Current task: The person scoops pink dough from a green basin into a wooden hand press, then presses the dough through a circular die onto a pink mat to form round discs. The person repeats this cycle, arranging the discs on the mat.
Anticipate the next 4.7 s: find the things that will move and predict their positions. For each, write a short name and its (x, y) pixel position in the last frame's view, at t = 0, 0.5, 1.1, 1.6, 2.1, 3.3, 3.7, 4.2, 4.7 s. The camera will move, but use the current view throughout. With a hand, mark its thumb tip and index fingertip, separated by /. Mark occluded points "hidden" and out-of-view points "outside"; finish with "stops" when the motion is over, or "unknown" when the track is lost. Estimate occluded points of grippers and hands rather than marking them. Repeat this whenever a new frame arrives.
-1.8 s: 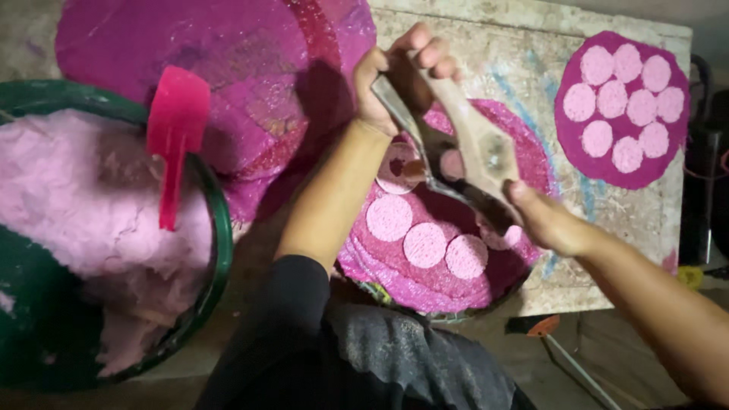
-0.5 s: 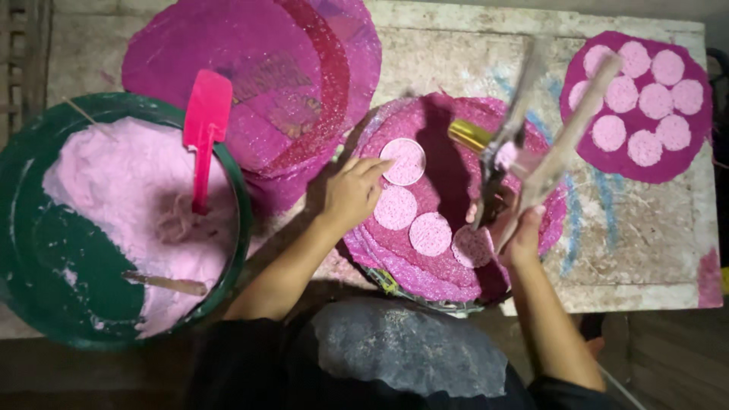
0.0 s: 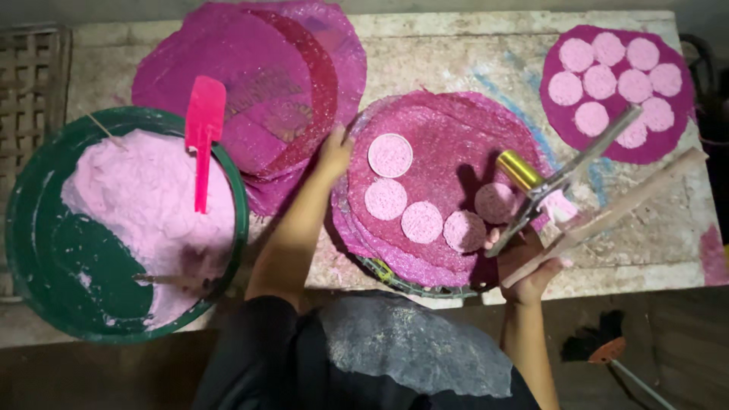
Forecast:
wooden hand press with brass barrel: (558, 207) (558, 209) (569, 239) (589, 265) (589, 266) (419, 218) (423, 225) (405, 212) (415, 209)
white ring mold: (390, 155) (390, 155) (390, 155) (430, 265) (388, 236) (398, 241) stops
round pink mesh mat on basket: (439, 191) (429, 201) stops
left hand: (358, 131)/(355, 114) (322, 225)/(338, 213) (402, 291)/(398, 218) (428, 296)/(438, 227) (394, 263)/(380, 198) (317, 174)/(335, 170) (336, 176)/(348, 177) (311, 151)/(334, 156) (324, 144)/(348, 151)
right hand: (569, 264)/(514, 214) (559, 281)/(517, 220) (564, 309)/(524, 245) (576, 336)/(536, 261) (583, 337)/(539, 264) (467, 235)/(474, 257) (463, 240)/(478, 270) (442, 234)/(448, 251) (457, 226)/(472, 257)

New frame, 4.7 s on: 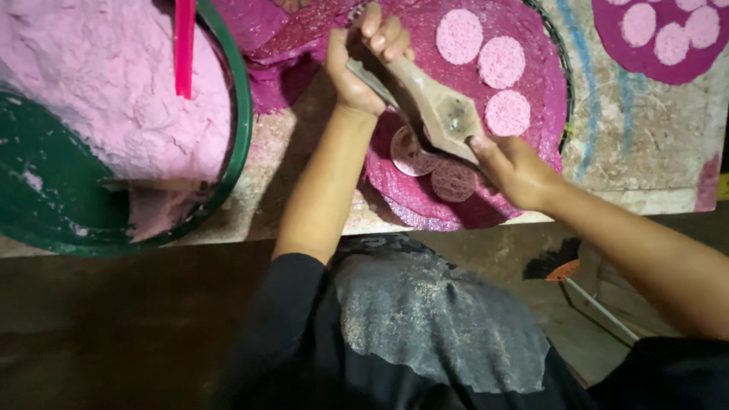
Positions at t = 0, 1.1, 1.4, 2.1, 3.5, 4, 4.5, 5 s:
wooden hand press with brass barrel: (439, 116) (608, 167) (599, 183) (494, 133) (524, 100) (369, 313) (243, 298) (208, 141)
white ring mold: (413, 151) (415, 126) (447, 117) (464, 127) stops
small wooden-handled knife: (154, 184) (154, 184) (154, 184) (154, 184) (154, 184) (154, 184) (154, 184) (192, 173)
left hand: (338, 21)/(368, 34) (405, 167)/(419, 86) (431, 147)/(464, 77) (412, 8)/(468, 39) (453, 13)/(481, 42) (308, 331)/(354, 320) (107, 346)/(181, 315) (226, 196)/(234, 173)
right hand: (480, 139)/(486, 176) (632, 225)/(577, 183) (617, 243)/(562, 195) (527, 148)/(507, 193) (566, 126)/(563, 137) (434, 311)/(448, 210) (355, 319)/(367, 271) (243, 95)/(192, 54)

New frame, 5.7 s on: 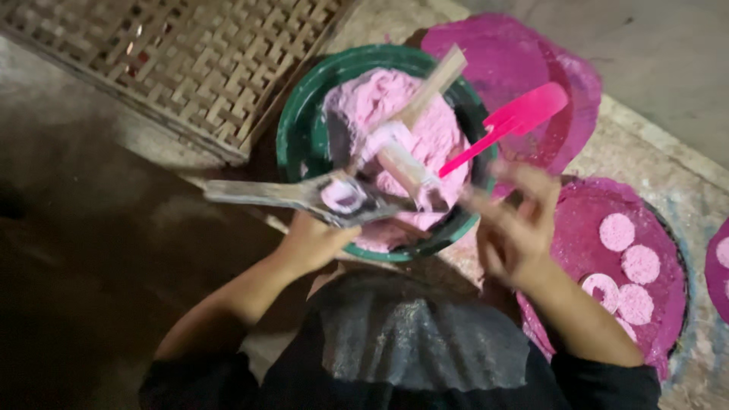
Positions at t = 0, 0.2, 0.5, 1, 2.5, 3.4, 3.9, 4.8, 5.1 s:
wooden hand press with brass barrel: (362, 182) (312, 169) (313, 174) (323, 170) (355, 164) (360, 152) (325, 126) (324, 97) (523, 249)
small wooden-handled knife: (394, 220) (396, 221) (380, 192) (389, 205) (401, 186) (376, 168) (364, 159) (392, 221) (392, 221)
left hand: (357, 221)/(356, 197) (332, 200)/(325, 185) (337, 192)/(332, 183) (344, 187)/(334, 180) (351, 179)/(359, 150) (368, 166)/(354, 120) (332, 136)/(295, 92) (336, 146)/(340, 131) (476, 274)/(493, 234)
right hand: (491, 213)/(468, 196) (415, 223)/(413, 201) (400, 208)/(387, 183) (427, 223)/(404, 212) (455, 208)/(445, 193) (392, 177)/(390, 159) (390, 192)/(372, 155) (411, 182)/(414, 133) (675, 232)/(603, 173)

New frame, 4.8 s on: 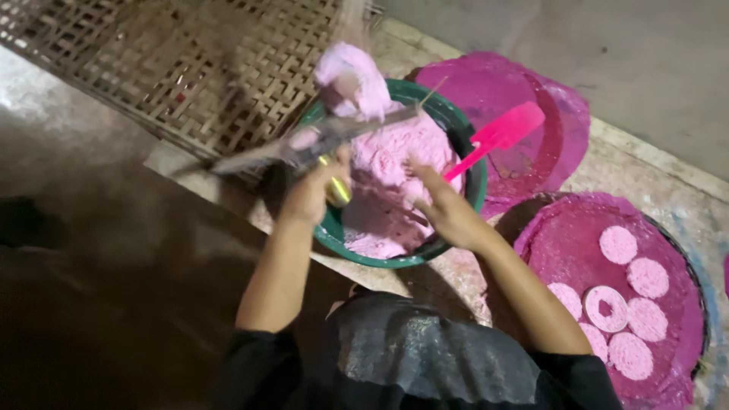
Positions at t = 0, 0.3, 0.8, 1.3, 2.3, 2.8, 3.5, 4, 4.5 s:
wooden hand press with brass barrel: (330, 125) (517, 256) (639, 364) (702, 336) (634, 299) (613, 295) (721, 393) outside outside
white ring mold: (606, 309) (606, 309) (606, 309) (606, 309) (606, 309) (606, 309) (606, 309) (596, 307) (569, 263)
left hand: (341, 168)/(345, 155) (475, 285)/(491, 246) (617, 360)/(624, 322) (725, 362)/outside (589, 210)/(614, 218) (546, 281)/(554, 251) (526, 301)/(544, 287) (545, 328)/(555, 266) (524, 284)/(526, 238)
right hand: (412, 201)/(412, 154) (655, 228)/(583, 178) outside outside/(660, 353) (672, 343)/(631, 364) (668, 338)/(607, 333) outside/(652, 377) outside/(667, 382) outside/(665, 379)

